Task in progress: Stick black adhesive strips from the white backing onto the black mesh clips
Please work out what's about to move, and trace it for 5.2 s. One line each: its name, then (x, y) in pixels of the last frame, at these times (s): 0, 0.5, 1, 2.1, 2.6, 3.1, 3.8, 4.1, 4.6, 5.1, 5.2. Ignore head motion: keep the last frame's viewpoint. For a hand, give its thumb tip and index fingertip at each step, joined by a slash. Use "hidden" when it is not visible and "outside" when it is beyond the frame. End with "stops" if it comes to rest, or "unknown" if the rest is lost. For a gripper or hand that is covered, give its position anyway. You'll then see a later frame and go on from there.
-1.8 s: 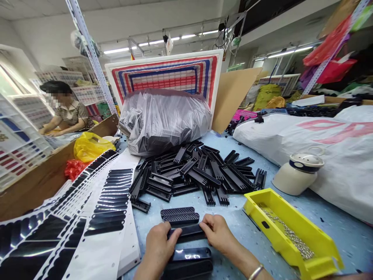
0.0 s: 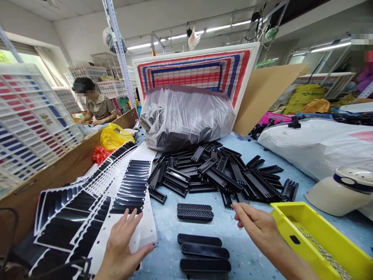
white backing sheet with black strips: (128, 206) (131, 216) (136, 218) (138, 214) (133, 210) stops
black mesh clip: (195, 215) (195, 215) (195, 215) (195, 215) (195, 215) (195, 215) (195, 215) (195, 215) (198, 223) stops
black adhesive strip: (126, 211) (126, 211) (127, 230) (134, 219) (225, 221) (209, 242) (199, 217) (202, 208) (199, 216) (195, 217) (195, 217)
left hand: (146, 241)/(141, 215) (131, 258)/(145, 237) (121, 251)/(118, 240) (126, 219)/(129, 217) (116, 218)/(114, 211) (192, 231)/(186, 242) (181, 213)/(177, 212) (180, 220)/(181, 214) (184, 227)/(188, 218) stops
right hand: (231, 203)/(240, 222) (167, 215)/(167, 221) (153, 222)/(151, 217) (148, 195)/(153, 207) (247, 222)/(241, 219) (227, 236)/(220, 231) (216, 222)/(211, 226) (211, 213)/(208, 215) (210, 222)/(206, 224) (208, 223)/(204, 226) (207, 223)/(204, 226)

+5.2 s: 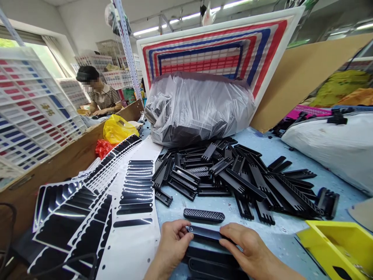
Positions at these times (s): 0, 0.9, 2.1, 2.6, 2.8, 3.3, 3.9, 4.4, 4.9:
left hand: (193, 235)/(195, 227) (190, 225)/(193, 229) (194, 225)/(195, 232) (196, 225)/(195, 232) (195, 225)/(195, 232) (194, 226)/(193, 231) (190, 223)/(193, 226) (204, 239)/(206, 234) (206, 232)/(208, 238)
right hand: (220, 237)/(215, 238) (221, 237)/(217, 243) (220, 241)/(216, 246) (220, 238)/(214, 241) (220, 240)/(215, 243) (220, 234)/(218, 239) (232, 233)/(229, 239) (223, 230)/(234, 247) (212, 234)/(215, 239)

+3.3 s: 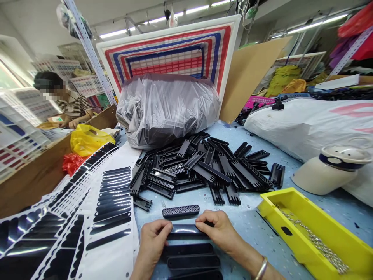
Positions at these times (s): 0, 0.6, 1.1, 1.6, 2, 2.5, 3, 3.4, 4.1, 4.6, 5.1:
black mesh clip: (185, 232) (185, 230) (188, 230) (186, 230) (187, 231) (190, 230) (192, 233) (193, 233) (181, 231) (175, 232) (179, 230)
black adhesive strip: (185, 229) (185, 228) (188, 228) (186, 230) (187, 229) (190, 229) (192, 232) (193, 232) (181, 230) (175, 231) (179, 229)
left hand: (172, 222)/(173, 228) (168, 221)/(172, 223) (183, 233)/(184, 228) (184, 226)/(186, 231) (184, 225)/(185, 231) (187, 227)/(187, 231) (189, 223)/(189, 226) (190, 223)/(188, 234) (174, 233)/(177, 230) (173, 235)/(178, 229) (165, 239)/(173, 225)
right hand: (195, 224)/(194, 229) (204, 220)/(203, 226) (198, 219)/(208, 232) (190, 226)/(193, 230) (188, 217)/(198, 226) (199, 224)/(205, 231) (196, 222)/(197, 226) (193, 218)/(199, 228) (189, 220)/(198, 232) (179, 224)/(187, 232) (200, 209)/(204, 219)

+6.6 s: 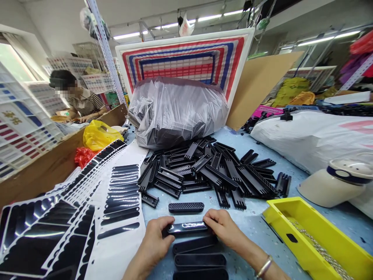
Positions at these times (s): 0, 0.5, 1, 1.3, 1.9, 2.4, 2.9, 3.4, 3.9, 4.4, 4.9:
white backing sheet with black strips: (120, 215) (120, 215) (121, 213) (124, 216) (124, 227) (121, 233) (121, 217) (125, 215) stops
black adhesive strip: hidden (119, 218) (124, 215) (123, 229) (123, 239) (121, 247) (127, 239) (215, 200) (212, 276) (198, 237) (203, 201)
left hand: (169, 237)/(176, 220) (171, 224)/(174, 239) (123, 245)/(119, 218) (121, 261)/(127, 243) (93, 254)/(106, 266) (97, 257)/(108, 251) (118, 245)/(124, 247) (102, 228)/(103, 231) (188, 256)/(182, 271) (184, 226)/(178, 241) (169, 211)/(169, 202)
right hand: (201, 216)/(207, 227) (201, 220)/(212, 230) (207, 198)/(210, 209) (151, 231)/(145, 228) (153, 239)/(138, 236) (144, 237)/(138, 240) (116, 243)/(120, 234) (222, 199)/(220, 195) (242, 269)/(236, 270) (217, 234)/(206, 231) (207, 205)/(203, 204)

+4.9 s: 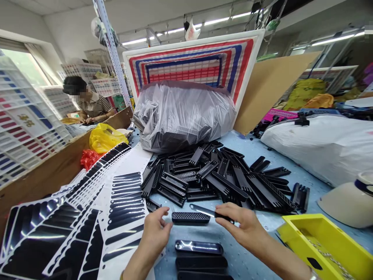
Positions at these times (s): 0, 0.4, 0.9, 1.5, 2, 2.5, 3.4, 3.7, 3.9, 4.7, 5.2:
black mesh clip: (191, 218) (195, 224) (193, 223) stops
black adhesive strip: (209, 212) (197, 222) (194, 221) stops
left hand: (172, 221)/(172, 210) (177, 229)/(183, 219) (178, 228)/(183, 220) (178, 228)/(183, 221) (179, 225)/(182, 218) (179, 221)/(181, 219) (179, 227)/(182, 220) (179, 226)/(182, 221) (179, 226)/(181, 220) (181, 217)/(181, 222) (181, 218)/(180, 222)
right hand: (214, 217)/(209, 216) (203, 223)/(199, 225) (203, 222)/(202, 228) (205, 223)/(204, 229) (205, 225)/(204, 229) (204, 225)/(203, 230) stops

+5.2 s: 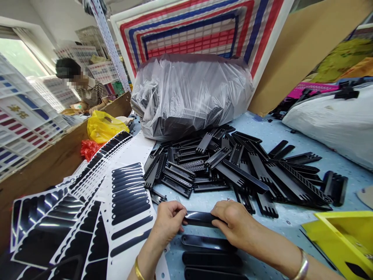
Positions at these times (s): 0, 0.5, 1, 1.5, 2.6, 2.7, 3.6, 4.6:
black mesh clip: (209, 243) (209, 243) (209, 243) (209, 243) (209, 243) (209, 243) (209, 243) (205, 256)
black mesh clip: (202, 219) (202, 219) (202, 220) (202, 220) (202, 219) (202, 220) (206, 221) (206, 239)
black adhesive strip: (209, 242) (209, 242) (209, 242) (209, 242) (209, 242) (209, 242) (209, 242) (205, 254)
black adhesive strip: (202, 217) (202, 217) (202, 217) (202, 217) (202, 217) (202, 217) (206, 218) (206, 237)
left hand: (188, 211)/(187, 215) (189, 210)/(189, 214) (190, 210)/(190, 216) (191, 210)/(189, 216) (193, 211)/(189, 216) (193, 211)/(189, 216) (193, 211)/(189, 217) outside/(193, 220)
right hand: (214, 220)/(214, 225) (214, 220)/(213, 224) (213, 221)/(211, 224) (213, 222)/(209, 223) (213, 222)/(207, 218) (213, 221)/(207, 217) (231, 208)/(229, 218) (208, 255)/(203, 217)

